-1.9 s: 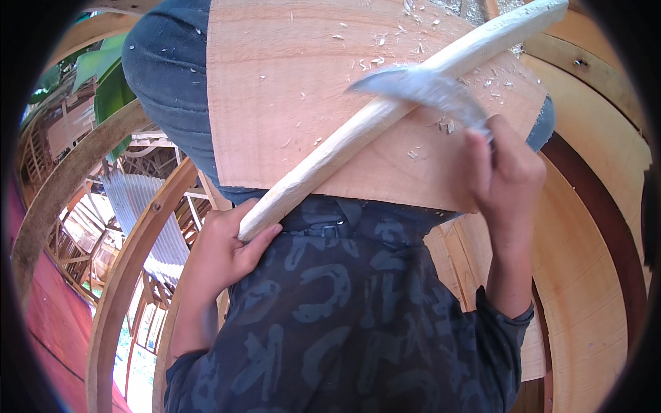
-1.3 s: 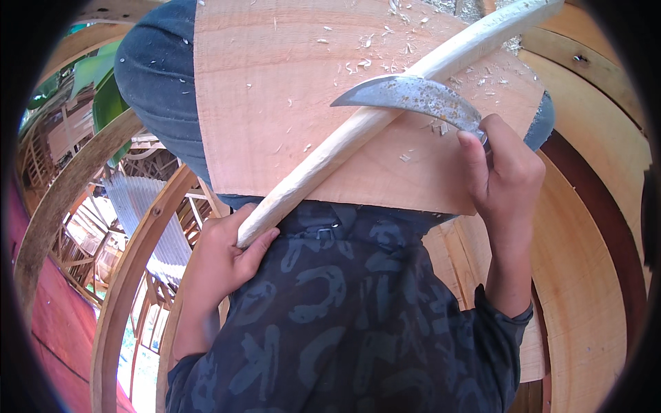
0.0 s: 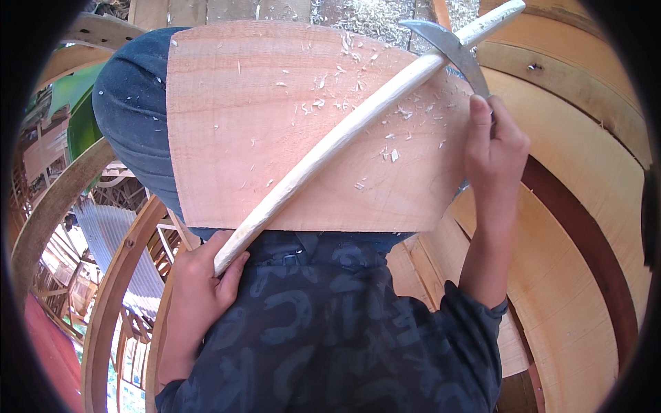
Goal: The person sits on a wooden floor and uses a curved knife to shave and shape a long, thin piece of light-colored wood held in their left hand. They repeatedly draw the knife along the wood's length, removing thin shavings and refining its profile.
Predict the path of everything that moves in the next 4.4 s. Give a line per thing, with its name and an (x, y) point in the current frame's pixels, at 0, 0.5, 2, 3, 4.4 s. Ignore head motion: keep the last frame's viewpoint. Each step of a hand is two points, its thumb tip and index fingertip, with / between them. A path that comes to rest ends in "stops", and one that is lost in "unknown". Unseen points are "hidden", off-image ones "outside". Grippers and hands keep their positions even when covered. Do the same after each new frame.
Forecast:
curved knife: (467, 64) (433, 87) (459, 79) (405, 128) (467, 84)
right hand: (465, 100)/(476, 122) (430, 126)/(454, 138) (461, 134)/(454, 138) (444, 157)/(444, 152) (457, 142)/(461, 128)

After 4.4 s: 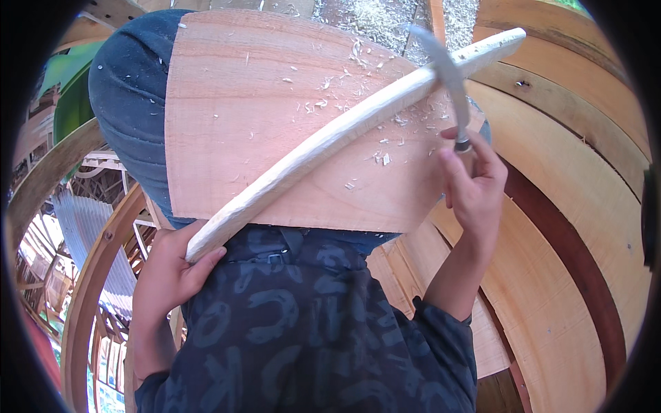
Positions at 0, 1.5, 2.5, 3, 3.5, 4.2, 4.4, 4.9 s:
curved knife: (455, 93) (355, 142) (394, 122) (420, 94) (348, 140) (340, 156) (350, 150) (408, 145)
long pale wood strip: (349, 124) (328, 84) (365, 78) (368, 83) (367, 90) stops
left hand: (219, 255)/(214, 235) (198, 221)/(193, 210) (215, 216)/(204, 203) (221, 219)/(213, 206) (221, 223)/(213, 203) (222, 223)/(217, 208) (221, 223)/(217, 210) (221, 223)/(214, 204)
right hand: (443, 147)/(446, 134) (359, 182)/(372, 163) (401, 156)/(406, 156) (439, 128)/(442, 137) (363, 180)/(375, 178) (356, 189)/(371, 185) (362, 181)/(377, 179) (412, 180)/(417, 180)

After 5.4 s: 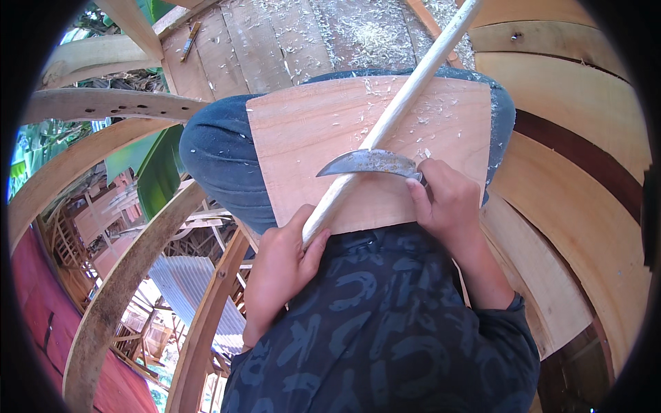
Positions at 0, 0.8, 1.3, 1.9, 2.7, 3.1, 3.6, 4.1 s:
curved knife: (393, 163) (423, 129) (400, 163) (412, 163) (428, 155) (432, 145) (423, 164) (448, 131)
long pale wood strip: (389, 118) (391, 122) (391, 125) (396, 126) (401, 125) (406, 121) (403, 133) (405, 134)
left hand: (325, 233)/(318, 222) (337, 235)/(329, 219) (335, 235)/(326, 223) (338, 234)/(331, 223) (324, 238)/(316, 204) (329, 236)/(319, 204) (340, 247)/(331, 218) (342, 249)/(332, 222)
right hand: (410, 178)/(423, 176) (437, 153)/(447, 157) (417, 181)/(429, 180) (424, 182)/(437, 182) (442, 179)/(449, 179) (445, 168)/(453, 170) (437, 182)/(445, 183) (461, 159)/(467, 166)

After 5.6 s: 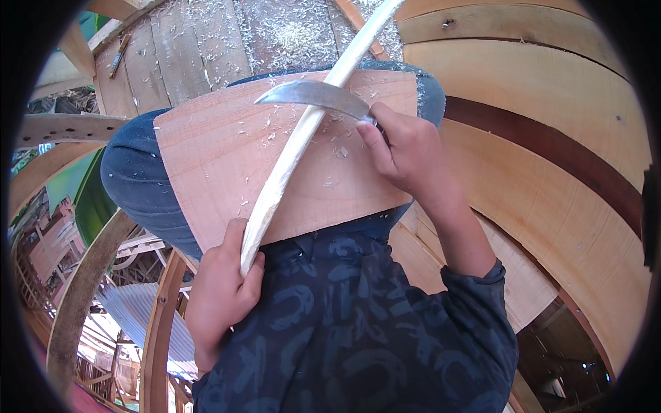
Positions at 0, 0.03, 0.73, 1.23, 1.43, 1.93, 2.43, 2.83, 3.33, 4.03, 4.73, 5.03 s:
curved knife: (341, 100) (339, 101) (346, 86) (342, 118) (333, 154) (341, 153) (403, 86) (341, 165) (344, 164) (371, 132) (347, 146) (361, 128)
long pale wood strip: (310, 120) (307, 121) (310, 102) (317, 106) (313, 120) (312, 126) (314, 130) (311, 134) (310, 135) (308, 128) stops
left hand: (256, 258)/(250, 231) (256, 258)/(250, 231) (248, 251)/(245, 225) (245, 243)/(218, 236) (253, 242)/(220, 236) (256, 251)/(225, 231) (256, 255)/(226, 229) (257, 254)/(229, 230) (257, 255)/(228, 230) (256, 252)/(227, 224) (256, 253)/(228, 227) (261, 251)/(231, 226)
right hand: (372, 104)/(386, 115) (369, 105)/(384, 115) (389, 80)/(394, 90) (359, 139)/(371, 142) (347, 181)/(359, 180) (350, 179)/(375, 185) (408, 117)/(422, 138) (344, 183)/(376, 185) (350, 184)/(380, 189) (379, 154)/(404, 171) (354, 166)/(383, 172) (367, 145)/(398, 152)

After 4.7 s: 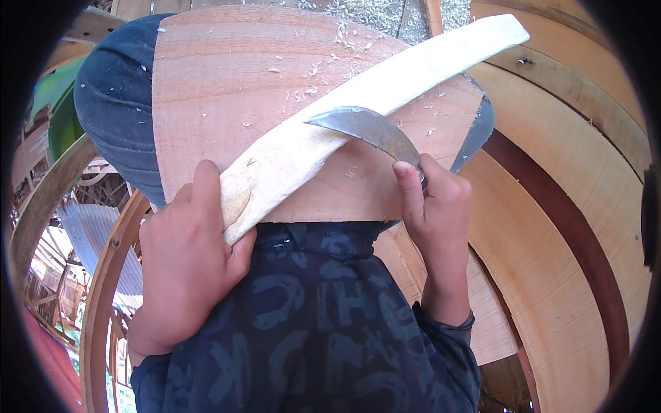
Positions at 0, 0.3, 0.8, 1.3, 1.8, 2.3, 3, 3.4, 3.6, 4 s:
curved knife: (387, 137) (409, 124) (398, 132) (443, 120) (421, 112) (511, 118) (440, 84) (410, 108) (500, 74) (421, 87)
long pale wood strip: (358, 99) (359, 99) (364, 95) (365, 90) (359, 90) (353, 97) (330, 93) (328, 88) (333, 80) (324, 79)
left hand: (239, 228)/(214, 188) (245, 226)/(218, 187) (241, 228)/(215, 184) (234, 228)/(211, 191) (245, 230)/(220, 200) (229, 240)/(207, 218) (239, 241)/(213, 222) (229, 244)/(207, 226) (220, 247)/(203, 225) (226, 246)/(210, 218)
right hand: (389, 164)/(414, 181) (411, 147)/(435, 166) (400, 153)/(423, 172) (443, 147)/(451, 170) (417, 132)/(442, 155) (501, 126)/(494, 147) (440, 103)/(454, 133) (415, 129)/(433, 149) (487, 90)/(478, 121) (420, 107)/(440, 126)

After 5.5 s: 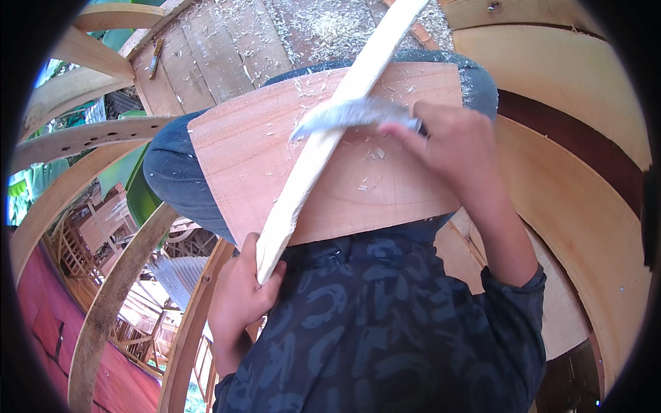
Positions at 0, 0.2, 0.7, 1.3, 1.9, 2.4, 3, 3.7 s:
curved knife: (384, 114) (389, 86) (441, 26) (418, 63) (435, 106) (394, 107) (371, 101) (440, 90)
long pale wood strip: (328, 126) (330, 121) (328, 105) (351, 115) (292, 181) stops
left hand: (281, 265)/(267, 248) (277, 262)/(263, 245) (271, 267)/(261, 236) (266, 270)/(231, 239) outside/(499, 401) outside/(501, 386) outside/(526, 403) outside
right hand: (380, 130)/(429, 129) (390, 106)/(432, 114) (445, 43)/(469, 76) (429, 91)/(435, 108) (433, 138)/(438, 146) (394, 145)/(403, 141) (364, 142)/(374, 140) (425, 130)/(430, 137)

